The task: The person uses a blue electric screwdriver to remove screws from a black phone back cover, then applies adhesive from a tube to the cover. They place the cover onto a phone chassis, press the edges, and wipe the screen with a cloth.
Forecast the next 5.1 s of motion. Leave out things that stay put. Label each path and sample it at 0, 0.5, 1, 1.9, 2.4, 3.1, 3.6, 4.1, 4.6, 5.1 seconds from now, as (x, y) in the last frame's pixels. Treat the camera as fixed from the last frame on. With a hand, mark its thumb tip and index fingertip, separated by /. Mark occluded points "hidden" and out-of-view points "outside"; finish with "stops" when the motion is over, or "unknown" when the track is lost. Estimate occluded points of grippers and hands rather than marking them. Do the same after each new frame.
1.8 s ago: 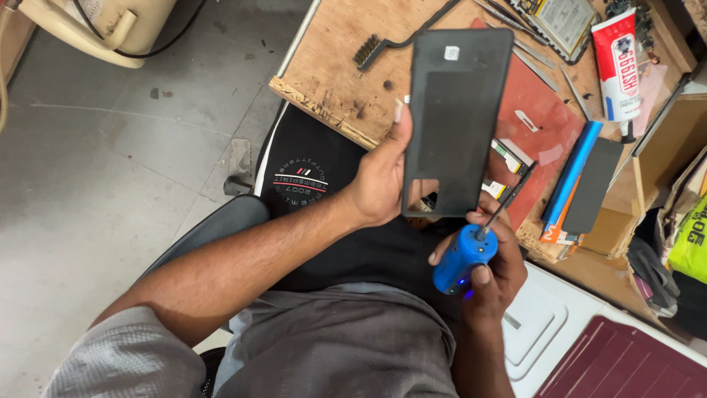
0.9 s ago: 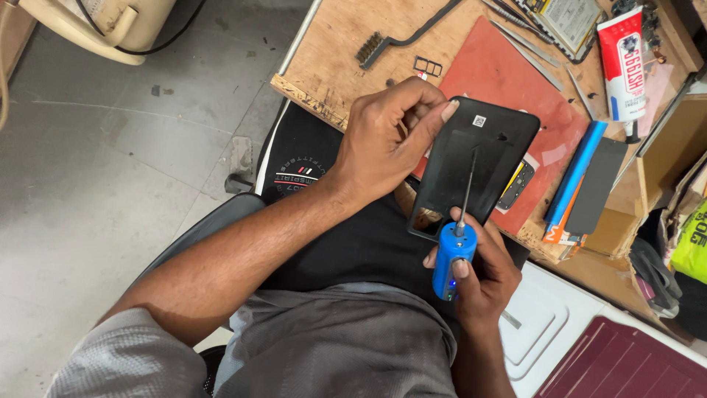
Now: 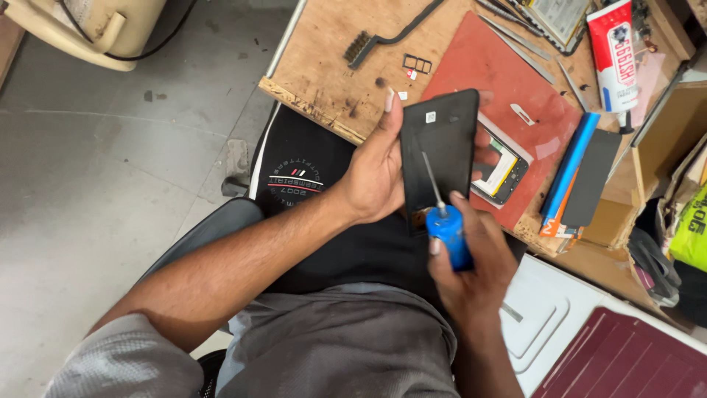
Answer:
black phone back cover: (440, 157) (440, 158) (441, 158) (432, 160) (431, 163) (430, 166) (430, 166) (431, 167) (416, 167) (404, 146)
blue electric screwdriver: (447, 232) (434, 229) (432, 230) (429, 233) (422, 241) (415, 242) (416, 243) (412, 245) (461, 256) (445, 275)
left hand: (388, 95)/(475, 111) (386, 94)/(484, 120) (386, 93)/(485, 117) (381, 88)/(480, 121) (377, 86)/(475, 134) (381, 89)/(472, 142) (383, 91)/(471, 144) (389, 92)/(470, 147) (370, 74)/(458, 129) (329, 61)/(450, 94)
right hand: (437, 237)/(458, 198) (424, 232)/(442, 194) (422, 234)/(439, 195) (418, 235)/(437, 196) (411, 243)/(428, 203) (404, 246)/(420, 203) (404, 246)/(421, 204) (403, 249)/(417, 207) (457, 252)/(475, 211) (438, 279)/(451, 243)

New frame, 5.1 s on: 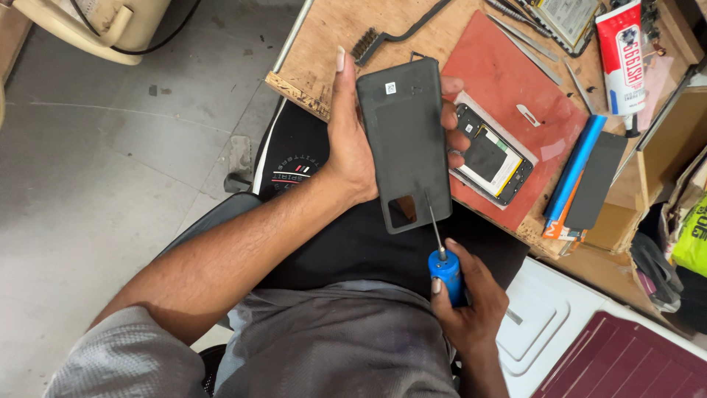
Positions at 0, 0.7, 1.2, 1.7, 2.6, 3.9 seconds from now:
black phone back cover: (407, 144) (406, 142) (399, 130) (394, 130) (396, 132) (391, 127)
blue electric screwdriver: (446, 274) (448, 279) (427, 298) (420, 300) (398, 296) (422, 298)
left hand: (333, 58)/(454, 92) (334, 55)/(451, 85) (320, 55)/(436, 82) (316, 61)/(426, 85) (316, 66)/(424, 81) (311, 69)/(421, 82)
right hand: (439, 278)/(453, 242) (442, 279)/(453, 246) (419, 304)/(432, 265) (410, 302)/(423, 264) (392, 304)/(397, 263) (416, 300)/(424, 263)

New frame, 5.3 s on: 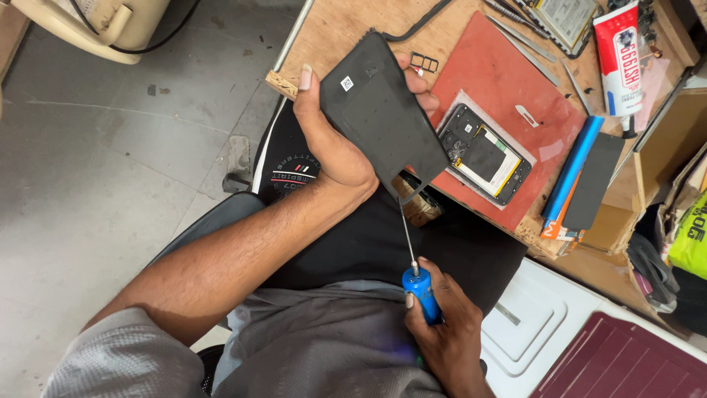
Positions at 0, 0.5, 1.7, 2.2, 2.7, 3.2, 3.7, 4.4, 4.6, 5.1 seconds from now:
black phone back cover: (383, 117) (384, 117) (426, 134) (427, 154) (429, 154) (431, 154) (422, 149) stops
blue electric screwdriver: (420, 293) (412, 297) (441, 276) (415, 258) (417, 256) (458, 245) (455, 212) stops
left hand: (302, 73)/(404, 63) (302, 71)/(402, 67) (360, 60)/(472, 92) (387, 96)/(467, 132) (387, 97)/(474, 127) (395, 97)/(482, 115) (395, 102)/(475, 125) (393, 103)/(473, 126) (396, 104)/(470, 127) (401, 107)/(467, 132)
right hand: (412, 295)/(423, 259) (406, 305)/(413, 266) (434, 277)/(448, 239) (406, 260)/(421, 222) (408, 259)/(424, 221) (455, 242)/(475, 208) (445, 215)/(470, 176) (445, 216)/(469, 176) (446, 212)/(474, 172) (441, 213)/(470, 170)

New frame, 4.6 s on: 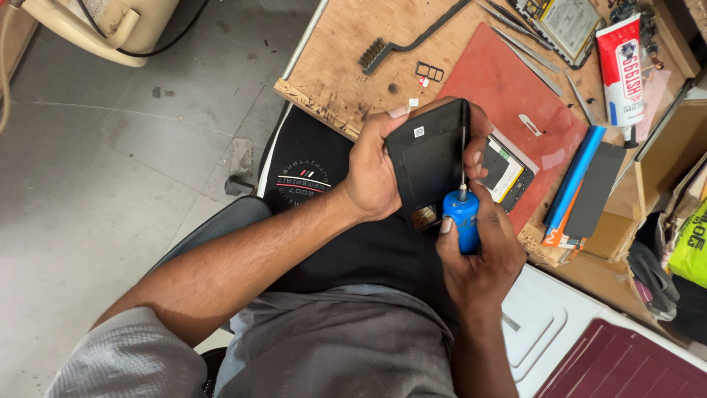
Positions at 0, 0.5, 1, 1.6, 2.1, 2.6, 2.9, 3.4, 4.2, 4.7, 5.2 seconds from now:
black phone back cover: (428, 157) (427, 159) (431, 161) (432, 163) (424, 167) (404, 236) (404, 230) (413, 211) (485, 138) (448, 151) (450, 164)
blue electric screwdriver: (462, 219) (458, 217) (442, 226) (429, 234) (450, 241) (569, 18) outside stops
red and white adhesive tube: (622, 71) (622, 71) (622, 71) (622, 71) (622, 71) (622, 71) (622, 71) (622, 71) (622, 71) (622, 71) (635, 93)
left hand: (401, 112)/(475, 135) (406, 114)/(472, 140) (397, 94)/(480, 145) (385, 87)/(484, 146) (377, 80)/(476, 133) (459, 214)/(462, 231) (447, 211)/(462, 220) (430, 103)/(488, 174) (465, 166)/(484, 124) (463, 157)/(469, 138) (463, 170)/(476, 124)
right hand: (449, 218)/(478, 179) (445, 219)/(473, 176) (429, 232)/(449, 189) (417, 239)/(435, 195) (442, 249)/(454, 205) (573, 55)/(624, 11) outside outside (497, 190)/(538, 155) (618, 119)/(660, 94) (594, 142)/(617, 127)

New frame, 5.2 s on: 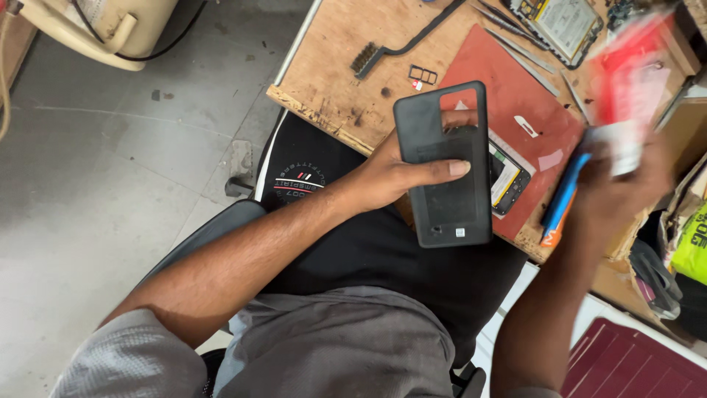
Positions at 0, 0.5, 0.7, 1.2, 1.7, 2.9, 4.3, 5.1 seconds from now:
black phone back cover: (446, 165) (429, 129) (428, 128) (424, 121) (422, 119) (436, 140) (639, 52) (543, 30)
red and white adhesive tube: (626, 94) (472, 118) (475, 119) (470, 113) (472, 110) (485, 142) (566, 79) (575, 83)
left hand: (459, 170)/(472, 124) (440, 130)/(461, 96) (438, 129)/(459, 93) (428, 122)/(455, 93) (425, 114)/(453, 88) (441, 147)/(468, 116) (463, 179)/(434, 188) (438, 163)/(438, 159)
right hand: (592, 141)/(615, 127) (515, 153)/(501, 165) (520, 160)/(507, 170) (524, 155)/(519, 151) (497, 153)/(514, 139) (485, 174)/(504, 137) (631, 92)/(673, 48) (528, 143)/(536, 128)

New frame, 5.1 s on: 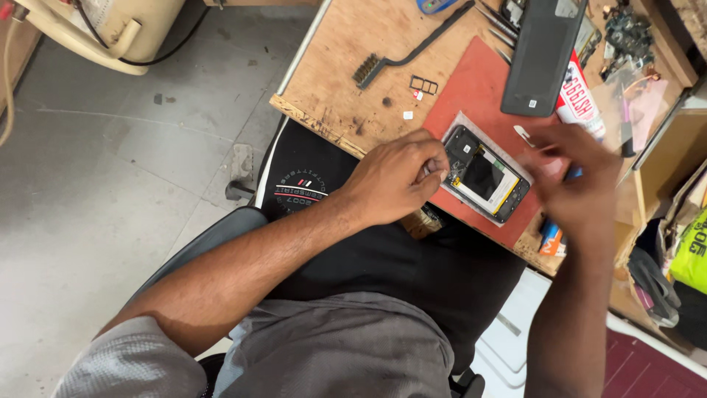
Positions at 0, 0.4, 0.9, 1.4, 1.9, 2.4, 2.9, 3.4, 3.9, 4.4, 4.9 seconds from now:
opened phone chassis: (484, 174) (473, 173) (479, 180) (526, 162) (481, 167) stops
clear screen protective film: hidden hidden hidden hidden (478, 170) (477, 168) (475, 172) (477, 175) (476, 173) (478, 172) (493, 181)
left hand: (437, 175)/(436, 171) (430, 180)/(441, 147) (427, 180)/(445, 144) (423, 180)/(444, 134) (425, 166)/(441, 124) (424, 166)/(439, 127) (426, 171)/(439, 135) (428, 172)/(441, 132) (428, 172)/(442, 130) (423, 171)/(448, 128) (430, 191)/(464, 146)
right hand: (526, 156)/(535, 142) (469, 200)/(495, 152) (485, 193)/(496, 160) (534, 183)/(547, 177) (475, 196)/(480, 186) (472, 197)/(486, 180) (469, 167)/(482, 124) (461, 155)/(457, 122) (460, 156)/(465, 127) (467, 154)/(475, 140) (507, 180)/(515, 165)

